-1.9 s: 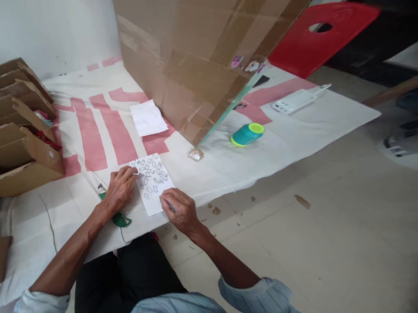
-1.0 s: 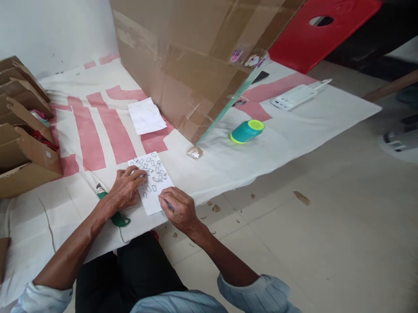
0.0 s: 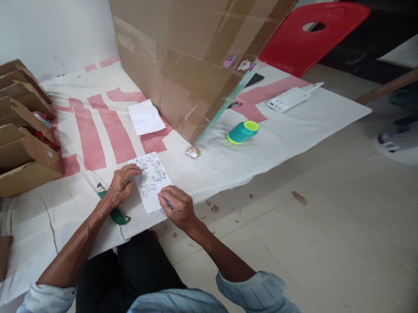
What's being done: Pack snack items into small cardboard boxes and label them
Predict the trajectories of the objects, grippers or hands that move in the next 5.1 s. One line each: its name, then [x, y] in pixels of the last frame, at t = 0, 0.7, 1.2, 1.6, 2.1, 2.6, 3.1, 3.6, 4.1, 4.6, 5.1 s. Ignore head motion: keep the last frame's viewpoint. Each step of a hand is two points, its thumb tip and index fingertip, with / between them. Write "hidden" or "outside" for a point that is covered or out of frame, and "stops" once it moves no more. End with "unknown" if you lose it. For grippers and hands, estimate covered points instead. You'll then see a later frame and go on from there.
grey pen: [168, 203] [168, 203] [168, 204] [168, 203] [168, 205] [173, 210] [159, 204] [158, 203] hidden hidden hidden
left hand: [129, 185]/[143, 176] [138, 176]/[143, 173] [135, 174]/[143, 172] [123, 167]/[127, 168] [134, 208]/[143, 206] [150, 231]/[154, 217] [143, 228]/[141, 207] [132, 231]/[129, 215] [102, 250]/[100, 236] [101, 258]/[100, 246] [33, 297]/[26, 285]
right hand: [162, 195]/[158, 201] [162, 195]/[157, 200] [162, 195]/[157, 201] [162, 195]/[158, 201] [161, 197]/[156, 201] [166, 203]/[158, 201] [154, 200]/[147, 195] [153, 200]/[146, 195] [119, 218]/[120, 209] [143, 210]/[144, 201] [127, 231]/[127, 219]

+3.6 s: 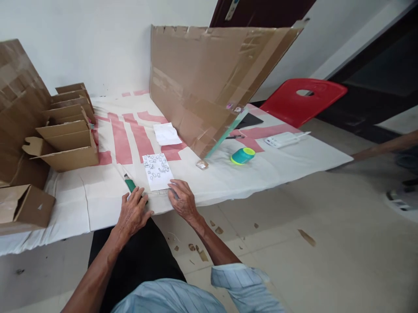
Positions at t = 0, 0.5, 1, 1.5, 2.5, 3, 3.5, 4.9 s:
small brown cardboard box: [24, 209] [24, 209] [24, 209] [24, 209] [110, 201] [122, 201] [123, 201] [115, 211]
green utility knife: [131, 184] [131, 184] [131, 184] [131, 184] [145, 199] hidden hidden hidden
left hand: [149, 210]/[149, 197] [124, 220]/[124, 209] [121, 227]/[122, 217] [70, 237]/[66, 227] [67, 231]/[57, 217] [86, 247]/[73, 206] [97, 251]/[73, 214] [68, 249]/[64, 232]
right hand: [170, 190]/[164, 186] [141, 198]/[142, 193] [160, 197]/[161, 193] [146, 209]/[146, 202] [143, 205]/[143, 198] [146, 208]/[146, 203] [147, 209]/[149, 204] [146, 200]/[146, 198]

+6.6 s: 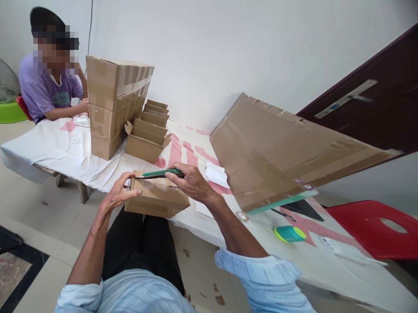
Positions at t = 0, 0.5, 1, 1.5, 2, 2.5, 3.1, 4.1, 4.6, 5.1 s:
small brown cardboard box: [156, 196] [157, 194] [156, 192] [157, 190] [154, 189] [154, 185] stops
green utility knife: [161, 174] [165, 169] [228, 176] [206, 187] [186, 197] stops
left hand: [140, 191]/[139, 177] [139, 187]/[138, 175] [139, 185]/[137, 170] [140, 197]/[137, 168] [137, 186]/[134, 167] [132, 175]/[133, 166] [140, 196]/[134, 163] stops
right hand: [166, 173]/[167, 177] [167, 170]/[167, 173] [225, 181]/[219, 180] [178, 198]/[175, 194] [188, 186]/[182, 183] [184, 187]/[184, 183] [178, 203]/[177, 199] [177, 182]/[172, 183] [176, 184]/[176, 186] [160, 193]/[152, 184]

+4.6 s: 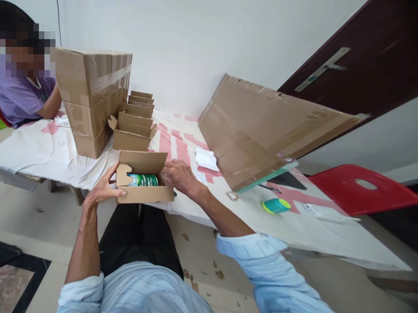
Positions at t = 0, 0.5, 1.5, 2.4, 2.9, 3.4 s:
small brown cardboard box: [144, 179] [144, 180] [144, 178] [153, 177] [130, 154] [130, 154]
green lidded canister: [143, 181] [141, 181] [141, 179] [153, 164] [163, 147] [155, 158]
left hand: [127, 192]/[120, 160] [127, 193]/[120, 161] [128, 196]/[119, 160] [132, 185]/[126, 151] [131, 163]/[121, 144] [160, 181]/[141, 146]
right hand: [165, 176]/[165, 178] [151, 188]/[143, 179] [144, 190]/[135, 174] [160, 176]/[155, 152] [175, 155]/[167, 140] unknown

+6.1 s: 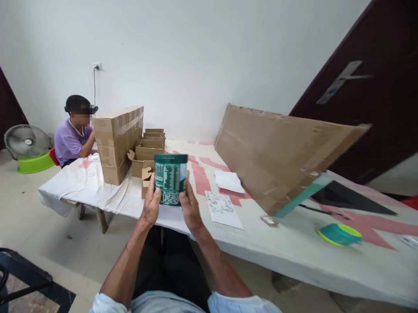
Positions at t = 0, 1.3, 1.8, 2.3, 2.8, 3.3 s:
small brown cardboard box: [148, 179] [148, 179] [148, 179] [167, 175] [164, 183] [161, 176]
green lidded canister: [170, 179] [187, 212] [151, 191] [126, 177] [131, 183] [134, 183]
left hand: [159, 189]/[156, 173] [178, 237]/[175, 205] unknown
right hand: [179, 193]/[182, 175] [171, 235]/[181, 213] [186, 201]/[195, 183] [175, 192]/[174, 180] [176, 202]/[175, 194] [174, 198]/[171, 183]

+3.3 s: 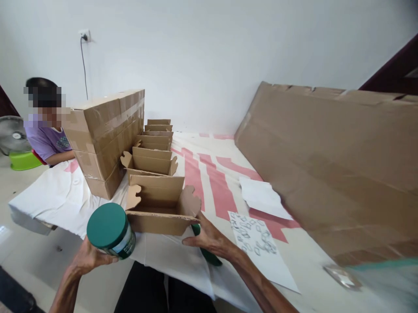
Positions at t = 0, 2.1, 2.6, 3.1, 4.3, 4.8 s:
small brown cardboard box: [161, 207] [171, 248] [168, 220] [165, 197] [155, 190] [152, 174]
green lidded canister: [112, 231] [168, 161] [168, 160] [182, 154] stops
left hand: [115, 254]/[109, 228] [158, 164]/[156, 162] [158, 171]/[153, 166] [140, 194]/[139, 195] [165, 216]/[163, 217] [165, 190]/[160, 199]
right hand: [181, 238]/[178, 206] [196, 286]/[201, 238] unknown

